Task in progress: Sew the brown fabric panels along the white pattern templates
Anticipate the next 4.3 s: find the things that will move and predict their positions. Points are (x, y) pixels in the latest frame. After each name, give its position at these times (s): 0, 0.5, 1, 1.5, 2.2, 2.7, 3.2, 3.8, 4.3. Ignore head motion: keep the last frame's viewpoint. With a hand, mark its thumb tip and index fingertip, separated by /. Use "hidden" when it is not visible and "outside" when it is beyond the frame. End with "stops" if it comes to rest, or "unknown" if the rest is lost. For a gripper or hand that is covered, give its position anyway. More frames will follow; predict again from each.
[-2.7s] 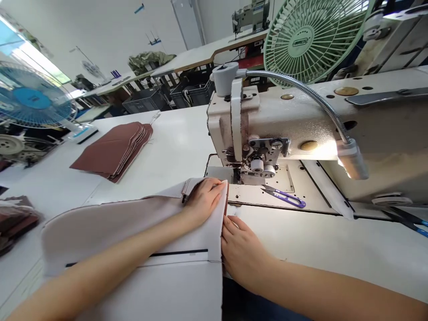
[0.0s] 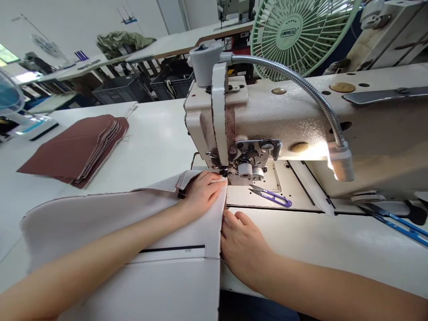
white-backed brown fabric panel with black stripe: (130, 260) (135, 254) (129, 250) (146, 223) (147, 198) (150, 181) (154, 167) (151, 157) (138, 167)
left hand: (218, 186)/(227, 183) (213, 188)/(227, 183) (190, 290)/(224, 231) (189, 263)/(226, 220) (204, 230)/(227, 208) (204, 217)/(223, 202) (209, 203)/(223, 192) (193, 197)/(214, 191) (209, 189)/(220, 192)
right hand: (224, 245)/(220, 242) (227, 237)/(223, 237) (216, 267)/(209, 244) (223, 237)/(215, 225) (219, 243)/(216, 230) (237, 250)/(220, 238) (231, 224)/(223, 214) (234, 216)/(220, 198) (222, 202)/(218, 200)

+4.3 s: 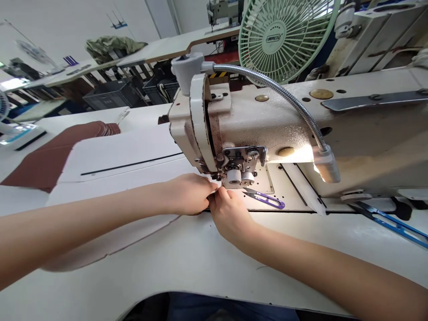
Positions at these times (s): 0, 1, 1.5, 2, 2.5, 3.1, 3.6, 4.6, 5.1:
white-backed brown fabric panel with black stripe: (127, 177) (143, 191) (149, 188) (153, 180) (154, 178) (157, 178) (87, 252) (128, 264) (131, 264)
right hand: (216, 207)/(213, 204) (225, 202)/(217, 199) (231, 196)/(219, 189) (227, 197)/(218, 190) (233, 193)/(233, 194) (225, 200)/(227, 203) (207, 214)/(182, 212) (216, 227)/(200, 222) (213, 224)/(202, 219)

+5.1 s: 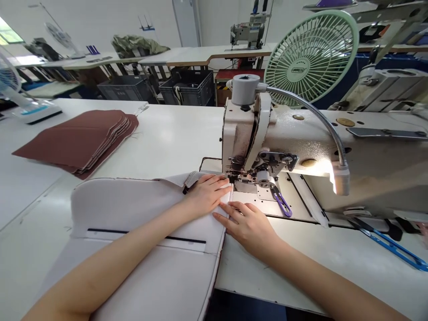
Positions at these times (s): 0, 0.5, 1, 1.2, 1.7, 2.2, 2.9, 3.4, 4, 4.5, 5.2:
white-backed brown fabric panel with black stripe: (147, 245) (136, 243) (134, 248) (131, 251) (134, 257) (148, 245) (158, 242) (151, 249) (152, 244) (156, 242) (161, 229)
narrow white template strip: (311, 199) (303, 187) (321, 197) (345, 274) (303, 316) (231, 265) (232, 266) (232, 275) (236, 270) (238, 271) (230, 289)
left hand: (222, 194)/(231, 189) (215, 217)/(233, 216) (216, 214)/(231, 217) (223, 219)/(230, 221) (227, 219)/(228, 211) (221, 206)/(216, 209) (228, 211)/(227, 208) (227, 201)/(233, 198) (229, 198)/(233, 195) (230, 195)/(234, 193) (207, 277)/(228, 236)
right hand: (226, 220)/(216, 214) (304, 190)/(303, 193) (339, 206)/(332, 208) (363, 297)/(365, 312) (283, 246)/(262, 238) (232, 223)/(225, 215) (229, 218)/(226, 217) (234, 215)/(229, 215) (237, 211)/(230, 209) (237, 210)/(231, 208) (232, 276)/(222, 264)

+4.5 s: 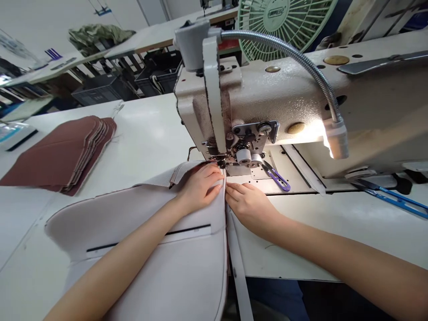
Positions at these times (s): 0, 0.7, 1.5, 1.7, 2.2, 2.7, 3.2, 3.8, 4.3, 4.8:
white-backed brown fabric panel with black stripe: (147, 248) (145, 236) (154, 218) (153, 210) (153, 193) (150, 181) (148, 169) (144, 164) (140, 166) (140, 173)
narrow white template strip: (237, 259) (227, 279) (224, 260) (225, 252) (223, 227) (222, 210) (223, 197) (222, 190) hidden hidden
left hand: (219, 183)/(225, 180) (203, 272)/(223, 226) (223, 240)/(230, 209) (219, 256)/(229, 210) (217, 226)/(229, 205) (213, 215)/(223, 196) (213, 200)/(219, 191) (209, 187)/(216, 185) (213, 185)/(218, 186) (218, 181)/(220, 183)
right hand: (231, 196)/(226, 196) (231, 265)/(220, 254) (228, 252)/(223, 243) (228, 240)/(223, 232) (228, 229)/(220, 218) (229, 225)/(221, 217) (227, 209)/(221, 200) (228, 202)/(221, 196) (229, 201)/(222, 197) (228, 194)/(223, 195)

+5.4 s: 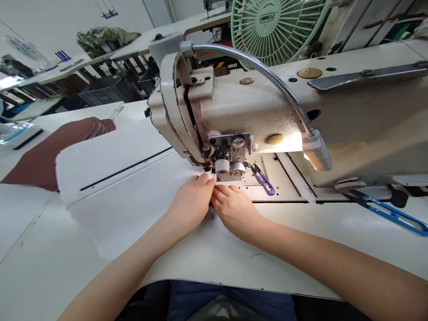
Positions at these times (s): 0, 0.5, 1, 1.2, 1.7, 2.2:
white-backed brown fabric panel with black stripe: (130, 181) (131, 180) (132, 177) (133, 174) (142, 171) (141, 174)
right hand: (216, 199)/(210, 195) (215, 199)/(208, 193) (214, 198)/(206, 198) (214, 200)/(206, 202) (212, 203)/(201, 202) (211, 204)/(199, 204)

